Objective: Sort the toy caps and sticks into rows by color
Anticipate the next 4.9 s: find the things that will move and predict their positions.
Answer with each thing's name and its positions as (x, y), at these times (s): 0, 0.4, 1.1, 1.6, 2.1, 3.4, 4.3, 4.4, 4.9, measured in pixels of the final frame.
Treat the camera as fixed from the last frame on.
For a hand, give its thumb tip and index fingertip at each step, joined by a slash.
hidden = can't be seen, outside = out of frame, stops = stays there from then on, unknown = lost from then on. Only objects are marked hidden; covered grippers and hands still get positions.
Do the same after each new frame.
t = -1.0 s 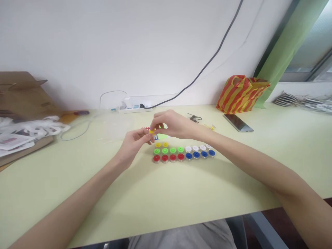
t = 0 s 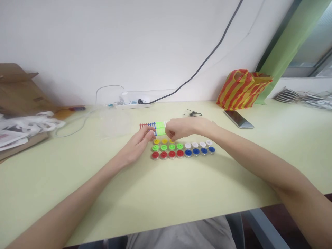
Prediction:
left hand: (154, 131)/(156, 134) (155, 132)/(157, 136) (156, 132)/(157, 136) (156, 132)/(157, 135) (156, 132)/(157, 135) (171, 161)/(170, 129) (156, 153)/(156, 122) (156, 149)/(156, 123) (159, 150)/(158, 125)
right hand: (176, 141)/(175, 142) (175, 142)/(173, 142) (170, 136)/(166, 141) (175, 137)/(173, 140) (181, 130)/(177, 130) (189, 123)/(184, 119) (196, 119)/(192, 117) stops

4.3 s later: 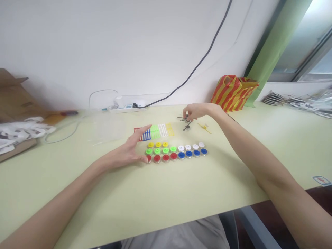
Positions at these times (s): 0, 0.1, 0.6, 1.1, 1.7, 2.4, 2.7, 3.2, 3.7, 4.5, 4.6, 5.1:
yellow round cap: (205, 127) (205, 127) (205, 127) (205, 127) (205, 127) (171, 129) (148, 130) (139, 130) (136, 130) (142, 132) stops
yellow plastic stick: (204, 129) (204, 129) (204, 129) (204, 129) (204, 129) (171, 130) (146, 131) (140, 130) (138, 129) (145, 135) (146, 135) (166, 118)
left hand: (150, 157)/(150, 126) (150, 153)/(150, 127) (153, 153)/(152, 128) (152, 150)/(150, 127) (148, 143)/(152, 128) (152, 141)/(156, 128) (151, 136)/(152, 130) (147, 134)/(145, 135) (145, 131)/(142, 131) (147, 135)/(149, 133) (146, 135)/(149, 133) (148, 135)/(147, 135)
right hand: (189, 122)/(186, 120) (189, 122)/(186, 120) (190, 121)/(186, 121) (191, 123)/(188, 122) (193, 126)/(187, 123) (192, 114)/(187, 112) (148, 126)/(146, 129) (143, 133)/(145, 134) (142, 134)/(140, 132) (144, 133)/(145, 130) (148, 134)/(149, 132) (170, 119)/(170, 121)

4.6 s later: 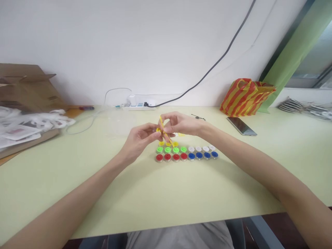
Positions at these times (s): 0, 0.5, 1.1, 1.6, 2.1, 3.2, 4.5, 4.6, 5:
yellow plastic stick: (165, 131) (178, 117) (184, 126) (188, 127) (186, 128) (183, 129) stops
right hand: (164, 131)/(164, 130) (181, 119)/(181, 121) (188, 122)/(186, 123) (190, 125)/(188, 124) (189, 127)/(186, 127) stops

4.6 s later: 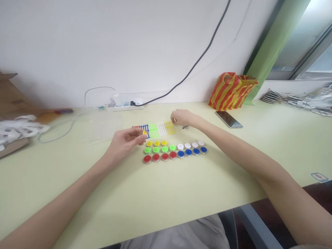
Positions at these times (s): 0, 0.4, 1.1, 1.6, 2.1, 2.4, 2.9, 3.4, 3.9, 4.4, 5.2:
yellow round cap: (145, 133) (145, 133) (144, 132) (145, 134) (146, 134) (147, 134) (147, 135) (146, 136) (146, 138) (146, 137) (173, 142)
left hand: (148, 136)/(146, 135) (149, 138)/(146, 136) (148, 136)/(146, 134) (149, 138)/(147, 136) (151, 139)/(148, 136) (151, 138)/(148, 136) (152, 140)/(149, 136) (152, 143)/(149, 135) (153, 144)/(154, 135) (152, 143)/(154, 134) (144, 129)/(151, 133)
right hand: (176, 124)/(174, 124) (176, 124)/(173, 124) (165, 123)/(163, 126) (181, 131)/(179, 132) (181, 130)/(178, 132) (180, 130)/(177, 132) (181, 126)/(175, 125) (166, 121)/(164, 124) (151, 136)/(150, 140) (149, 134)/(150, 138) (175, 142)/(175, 140)

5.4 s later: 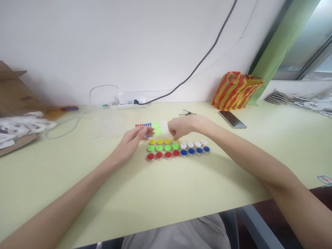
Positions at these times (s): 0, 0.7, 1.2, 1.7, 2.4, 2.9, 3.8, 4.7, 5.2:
black round cap: (189, 125) (189, 125) (189, 125) (184, 123) (146, 132) (146, 132) (149, 133) (151, 135) (150, 135)
black plastic stick: (188, 126) (188, 126) (188, 126) (183, 122) (152, 131) (151, 131) (156, 130) (183, 125) (183, 125)
left hand: (148, 128)/(155, 133) (150, 129)/(157, 132) (149, 129)/(155, 133) (148, 129)/(154, 131) (153, 135)/(153, 133) stops
right hand: (178, 142)/(178, 139) (175, 144)/(177, 140) (188, 125)/(182, 120) (184, 125)/(184, 124) (148, 133)/(152, 132) (147, 133)/(152, 132) (150, 135)/(157, 132) (182, 121)/(180, 119) (187, 124)/(184, 124)

